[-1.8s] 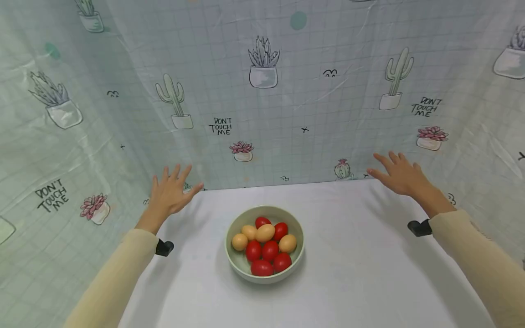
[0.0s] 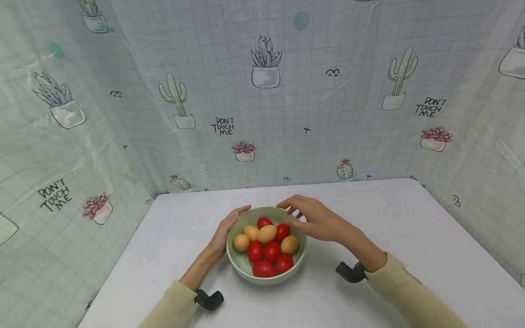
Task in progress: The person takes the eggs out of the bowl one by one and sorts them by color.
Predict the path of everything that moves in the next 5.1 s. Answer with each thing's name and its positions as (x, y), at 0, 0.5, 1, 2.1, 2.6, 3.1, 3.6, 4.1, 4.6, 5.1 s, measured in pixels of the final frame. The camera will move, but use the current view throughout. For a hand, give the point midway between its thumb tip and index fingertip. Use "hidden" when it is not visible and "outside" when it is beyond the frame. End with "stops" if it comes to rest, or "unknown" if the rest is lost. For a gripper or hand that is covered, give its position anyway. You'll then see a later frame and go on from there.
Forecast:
tan egg: (267, 233) (267, 233) (267, 233) (264, 232) (265, 233) (267, 228) (277, 217) (291, 208) (310, 203) (313, 206)
right hand: (280, 217) (263, 225) (260, 227) (258, 237) (260, 236) (261, 232) (271, 219) (286, 209) (306, 202) (308, 201)

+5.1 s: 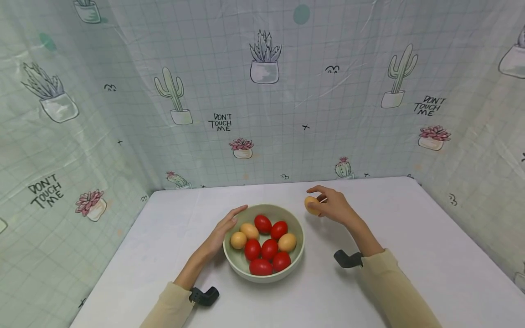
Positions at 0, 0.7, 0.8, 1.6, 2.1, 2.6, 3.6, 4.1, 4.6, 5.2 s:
right hand: (307, 200) (310, 209) (309, 210) (307, 214) (306, 213) (307, 213) (300, 198) (280, 226) (280, 244) (282, 245)

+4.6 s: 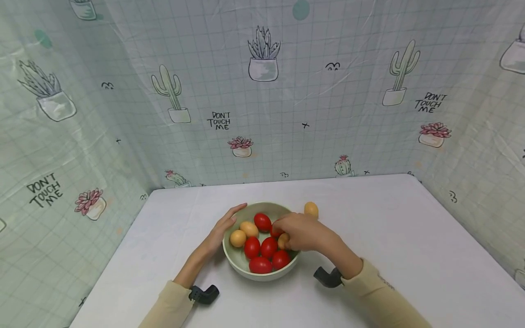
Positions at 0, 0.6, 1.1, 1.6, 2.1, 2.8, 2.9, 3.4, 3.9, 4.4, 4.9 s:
tan egg: (285, 241) (283, 241) (282, 238) (280, 226) (280, 221) (287, 208) (289, 205) (303, 196) (315, 193) (323, 192) (328, 198)
right hand: (279, 243) (281, 244) (278, 241) (277, 229) (274, 223) (282, 211) (285, 210) (300, 199) (313, 195) (321, 195) (327, 200)

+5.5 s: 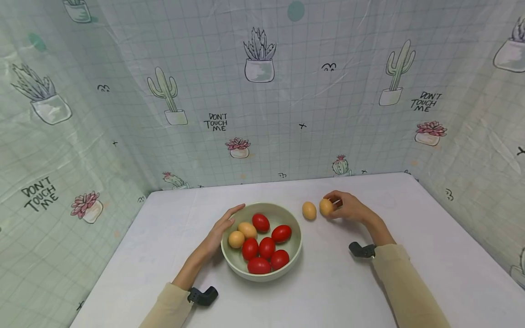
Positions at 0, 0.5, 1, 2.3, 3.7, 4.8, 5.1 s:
tan egg: (236, 240) (236, 240) (236, 240) (236, 240) (238, 249) (239, 245) (244, 232)
right hand: (324, 209) (324, 209) (325, 206) (251, 216) (235, 250) (234, 247) (238, 231)

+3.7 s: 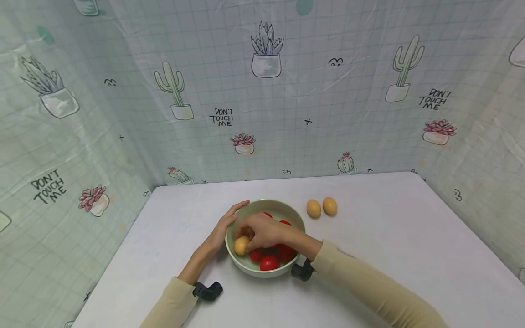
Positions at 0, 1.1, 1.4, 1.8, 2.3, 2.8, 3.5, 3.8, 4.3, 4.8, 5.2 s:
tan egg: (242, 245) (244, 241) (249, 228) (264, 216) (288, 208) (311, 197) (342, 189) (346, 191) (350, 203) stops
right hand: (240, 246) (239, 243) (243, 227) (259, 217) (282, 210) (306, 200) (338, 191) (343, 194) (347, 203) (346, 206) (345, 207)

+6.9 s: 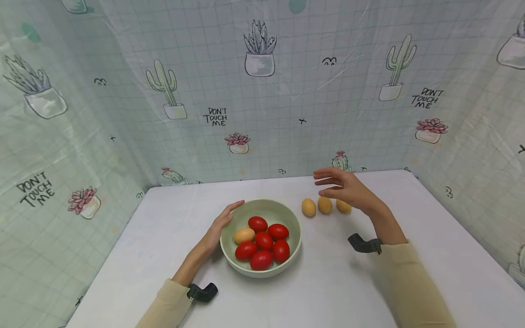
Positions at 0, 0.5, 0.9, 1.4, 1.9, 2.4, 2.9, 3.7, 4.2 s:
tan egg: (244, 236) (244, 236) (244, 236) (244, 236) (244, 236) (241, 241) (240, 237) (250, 225) (261, 215)
right hand: (315, 185) (278, 199) (261, 204) (244, 217) (239, 233) (238, 240) (237, 238) (244, 228) (256, 216)

